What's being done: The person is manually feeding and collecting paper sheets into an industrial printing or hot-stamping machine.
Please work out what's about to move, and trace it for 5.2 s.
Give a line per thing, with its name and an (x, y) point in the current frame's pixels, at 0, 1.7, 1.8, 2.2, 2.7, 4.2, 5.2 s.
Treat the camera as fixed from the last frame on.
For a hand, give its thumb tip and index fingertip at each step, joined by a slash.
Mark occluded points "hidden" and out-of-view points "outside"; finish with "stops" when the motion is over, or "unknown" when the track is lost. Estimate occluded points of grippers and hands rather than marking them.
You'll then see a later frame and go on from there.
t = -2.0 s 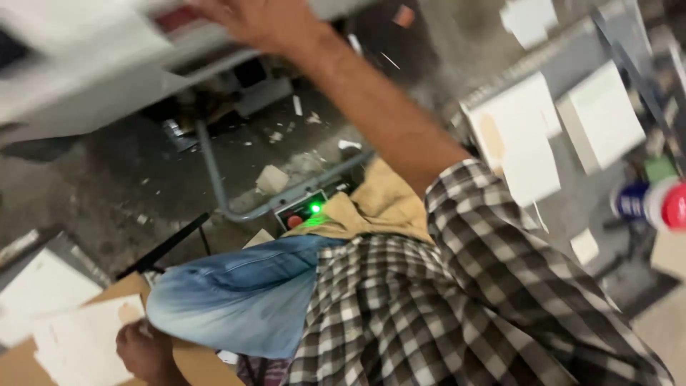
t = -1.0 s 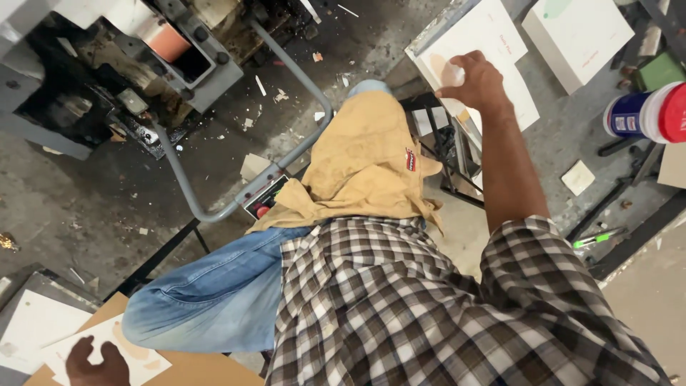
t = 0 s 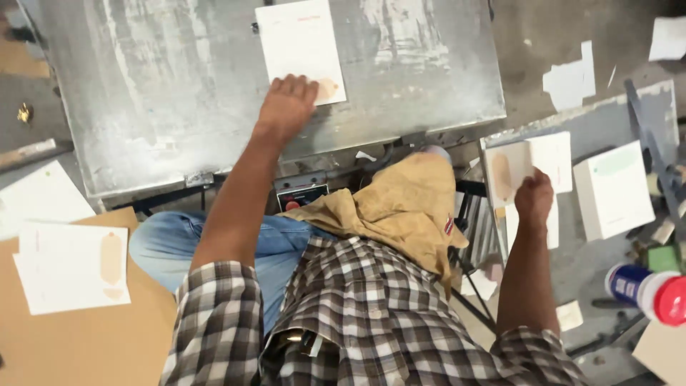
white planner sheet with peach patch: (301, 51) (73, 266) (71, 269) (67, 247) (69, 257) (69, 257) hidden
white planner sheet with peach patch: (527, 166) hidden hidden hidden hidden (190, 110) (73, 267)
white planner sheet with peach patch: hidden (531, 174) (531, 174) (531, 174) (546, 177) (320, 75) hidden
left hand: (308, 106)/(310, 84) (133, 275)/(120, 269) (131, 274)/(117, 268) (115, 261)/(92, 255) (111, 236)/(89, 225) (199, 159)/(203, 154) (132, 274)/(119, 272)

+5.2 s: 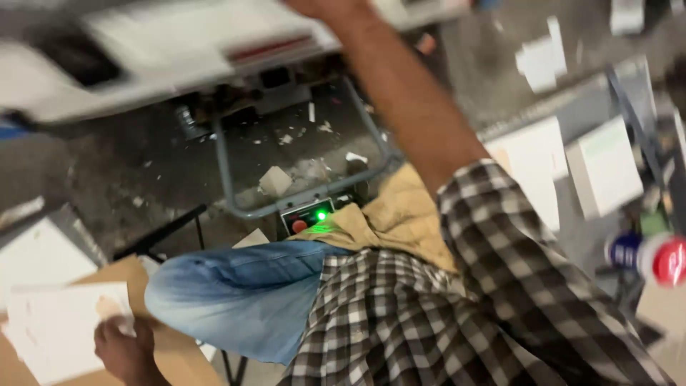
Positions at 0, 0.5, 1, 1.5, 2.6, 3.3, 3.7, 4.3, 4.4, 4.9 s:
white planner sheet with peach patch: hidden hidden hidden hidden (124, 190) (47, 357) (70, 325) (90, 320) stops
white planner sheet with peach patch: (525, 157) (525, 157) (538, 151) (529, 142) (308, 88) (269, 65) hidden hidden hidden hidden

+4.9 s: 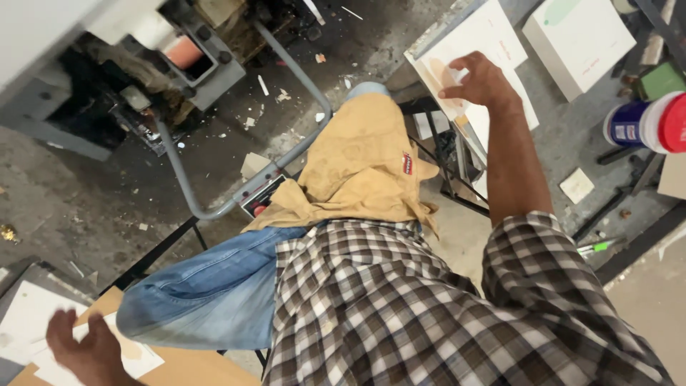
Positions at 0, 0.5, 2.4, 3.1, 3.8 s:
white planner sheet with peach patch: hidden (121, 47) (82, 366) (99, 361) (99, 361)
left hand: (93, 316)/(73, 317) (181, 90)/(153, 71) (147, 337)/(132, 346) (131, 338)/(109, 342) (124, 219)/(110, 204)
right hand: (442, 98)/(456, 69) (468, 71)/(464, 60) unknown

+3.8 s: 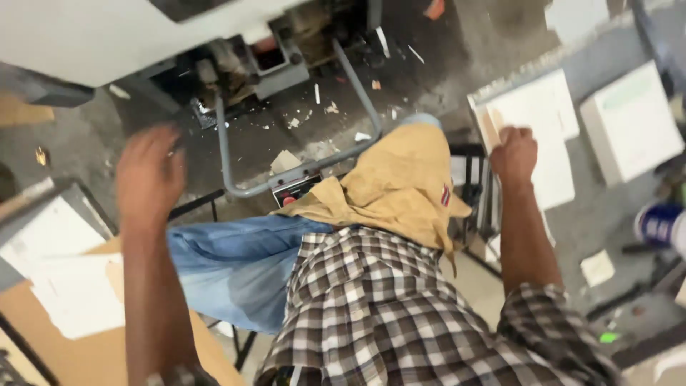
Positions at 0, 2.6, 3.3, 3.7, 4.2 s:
white planner sheet with peach patch: (530, 112) hidden hidden hidden (245, 34)
right hand: (502, 144)/(501, 134) (440, 99)/(451, 72) (492, 143)/(511, 122) (508, 136)/(506, 122) (537, 100)/(533, 92)

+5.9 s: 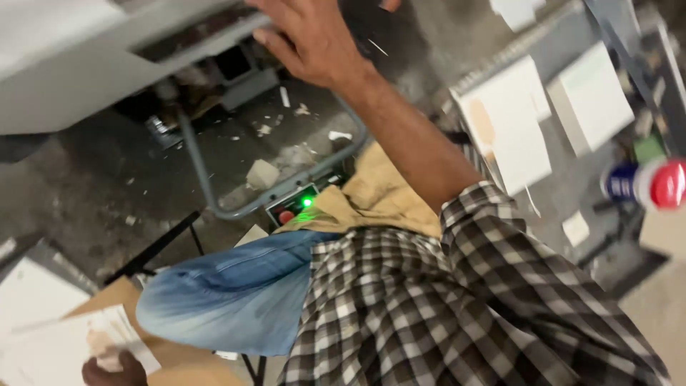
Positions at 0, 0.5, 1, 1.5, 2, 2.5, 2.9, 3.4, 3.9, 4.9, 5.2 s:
white planner sheet with peach patch: hidden hidden hidden hidden (228, 40) (49, 206) (29, 359) (67, 344) (85, 324) (67, 353) (67, 353)
white planner sheet with peach patch: (504, 105) (504, 105) (511, 115) (498, 95) (496, 37) (243, 57) (219, 40) (216, 2) hidden hidden hidden
right hand: (285, 41)/(276, 10) (461, 137)/(493, 111) (474, 142)/(489, 119) (491, 118)/(487, 108) (510, 70)/(502, 57) (289, 95)/(265, 87) (264, 85)/(244, 76) (253, 34)/outside (463, 114)/(495, 88) (482, 127)/(488, 109) (498, 115)/(492, 104)

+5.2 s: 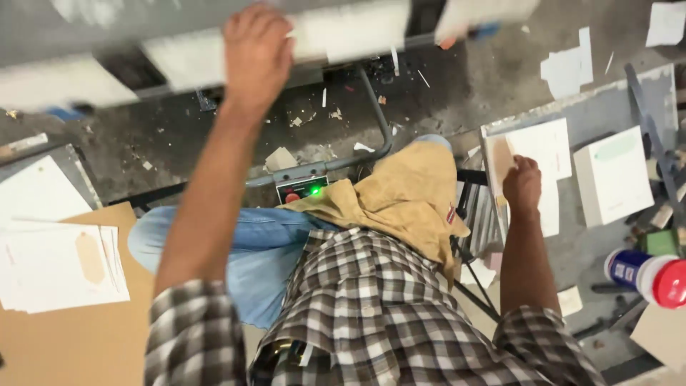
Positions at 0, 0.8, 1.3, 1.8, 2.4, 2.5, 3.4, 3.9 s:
white planner sheet with peach patch: hidden (152, 110) (16, 268) (67, 256) (64, 254) (51, 263) stops
white planner sheet with peach patch: (530, 153) (319, 61) (309, 39) (284, 20) hidden hidden hidden (300, 46)
white planner sheet with peach patch: hidden (530, 163) (530, 163) (530, 163) (530, 163) (538, 168) (534, 163) (567, 150)
left hand: (291, 42)/(288, 28) (176, 168)/(179, 162) (66, 270)/(73, 269) (113, 263)/(97, 262) (123, 272)/(101, 265) (122, 272)/(101, 263) (219, 129)/(218, 113) (300, 93)/(294, 76)
right hand: (516, 169)/(513, 156) (333, 107)/(314, 90) (304, 92)/(291, 66) unknown

